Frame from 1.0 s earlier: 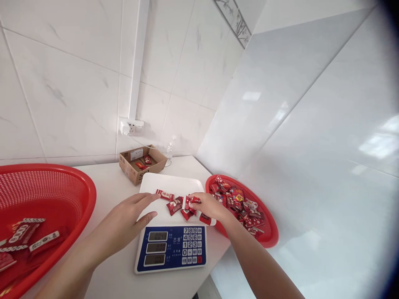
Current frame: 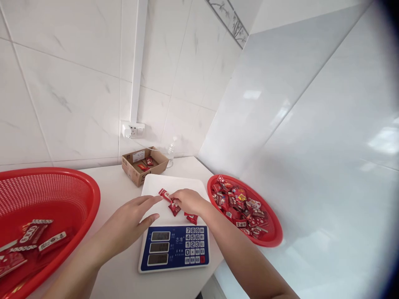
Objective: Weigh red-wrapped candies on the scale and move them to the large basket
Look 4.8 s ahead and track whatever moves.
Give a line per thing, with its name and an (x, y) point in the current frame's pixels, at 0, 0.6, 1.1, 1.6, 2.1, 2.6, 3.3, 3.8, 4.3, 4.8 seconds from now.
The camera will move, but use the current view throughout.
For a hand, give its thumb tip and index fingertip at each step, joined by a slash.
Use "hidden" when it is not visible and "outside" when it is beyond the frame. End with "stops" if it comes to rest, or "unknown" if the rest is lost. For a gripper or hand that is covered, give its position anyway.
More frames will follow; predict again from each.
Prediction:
small red candy: (204, 215) (207, 222) (186, 243) (166, 206) stops
dark red oblong candy: hidden hidden (194, 282) (196, 267) (205, 254) (209, 293) (130, 193) (130, 198) (176, 267) (182, 264)
left hand: (156, 212)/(163, 198) (156, 212)/(161, 199) (181, 238)/(186, 238) (163, 206)/(166, 208) (183, 239)/(182, 235) (216, 296)/(208, 285) (126, 195)/(132, 182) (134, 198)/(140, 196) (170, 273)/(176, 274) (182, 269)/(172, 274)
right hand: (173, 202)/(166, 202) (196, 202)/(189, 199) (178, 244)/(178, 219) (185, 231)/(186, 215) (210, 232)/(210, 219) unknown

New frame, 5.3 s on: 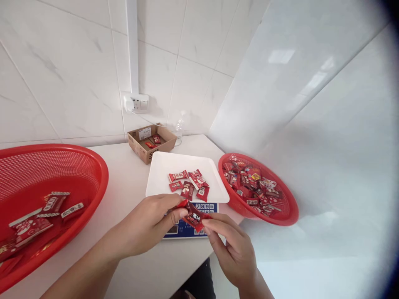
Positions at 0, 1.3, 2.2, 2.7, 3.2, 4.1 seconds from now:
dark red oblong candy: (193, 215) (188, 171) stops
left hand: (187, 208)/(181, 222) (157, 177)/(158, 172) stops
right hand: (209, 229)/(200, 222) (226, 179)/(223, 174) (236, 195)/(232, 196) (235, 195)/(235, 200) (237, 196)/(232, 194) (241, 192)/(236, 191)

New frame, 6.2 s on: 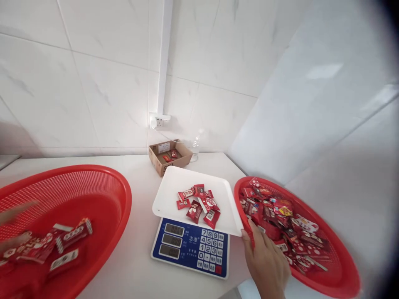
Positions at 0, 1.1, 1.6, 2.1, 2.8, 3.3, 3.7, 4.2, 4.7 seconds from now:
large red basket with a few long packets: (56, 233) hidden (16, 192) stops
dark red square candy: (195, 211) (195, 211) (195, 211) (195, 211) (195, 211) (195, 211) (194, 202) hidden hidden
dark red oblong candy: (199, 189) (199, 189) (199, 189) (199, 189) (199, 189) (199, 189) (198, 193) (197, 197) (172, 192)

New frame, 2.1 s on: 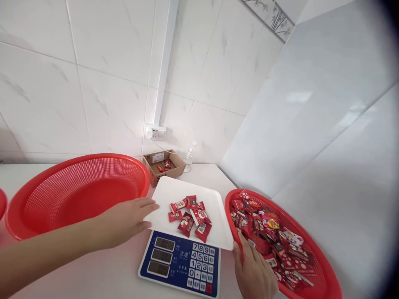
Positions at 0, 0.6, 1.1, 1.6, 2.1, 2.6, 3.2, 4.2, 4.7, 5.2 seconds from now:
dark red square candy: (186, 224) (186, 224) (186, 224) (185, 214) hidden hidden (125, 202) hidden hidden hidden
dark red oblong candy: (191, 201) (191, 201) (191, 201) (190, 205) (189, 209) (164, 204) (132, 196) hidden hidden hidden
left hand: (148, 221)/(157, 208) (162, 201)/(174, 203) (162, 215)/(167, 192) (188, 228)/(193, 210) (188, 221)/(189, 211) unknown
right hand: (235, 246)/(240, 235) (235, 245)/(240, 234) (235, 245)/(241, 234) (234, 245)/(240, 234) (234, 244)/(240, 234) (235, 245)/(240, 234) (233, 245)/(239, 234) (235, 245)/(240, 235) (242, 245)/(238, 230) (235, 219)/(240, 209)

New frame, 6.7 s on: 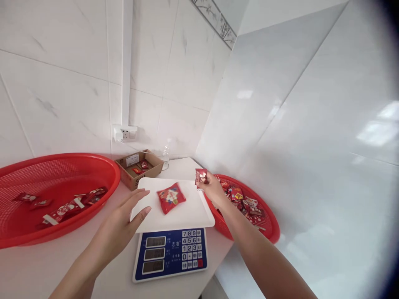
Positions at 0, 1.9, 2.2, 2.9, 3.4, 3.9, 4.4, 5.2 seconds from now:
dark red candy with white picture: (201, 177) (167, 216) stops
red candy with round white face print: hidden hidden hidden (243, 214) (203, 201) (187, 202) (181, 216) (181, 216)
left hand: (148, 205)/(148, 192) (146, 206)/(146, 193) (147, 208)/(147, 194) (147, 208)/(147, 195) (149, 211)/(151, 198) (147, 210)/(149, 197) (148, 211)/(151, 199) (135, 197)/(136, 188)

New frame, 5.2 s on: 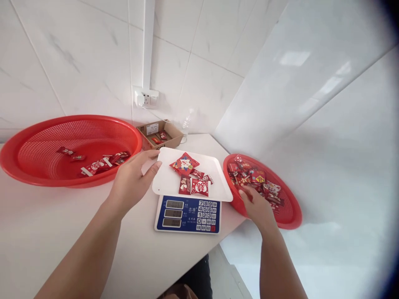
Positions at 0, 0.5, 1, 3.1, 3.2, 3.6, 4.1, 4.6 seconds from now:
left hand: (159, 162)/(159, 153) (156, 159)/(157, 155) (159, 160)/(161, 157) (163, 165)/(164, 163) (163, 165)/(164, 162) (164, 166)/(165, 163) stops
right hand: (241, 190)/(240, 186) (243, 194)/(242, 200) (243, 194)/(243, 200) unknown

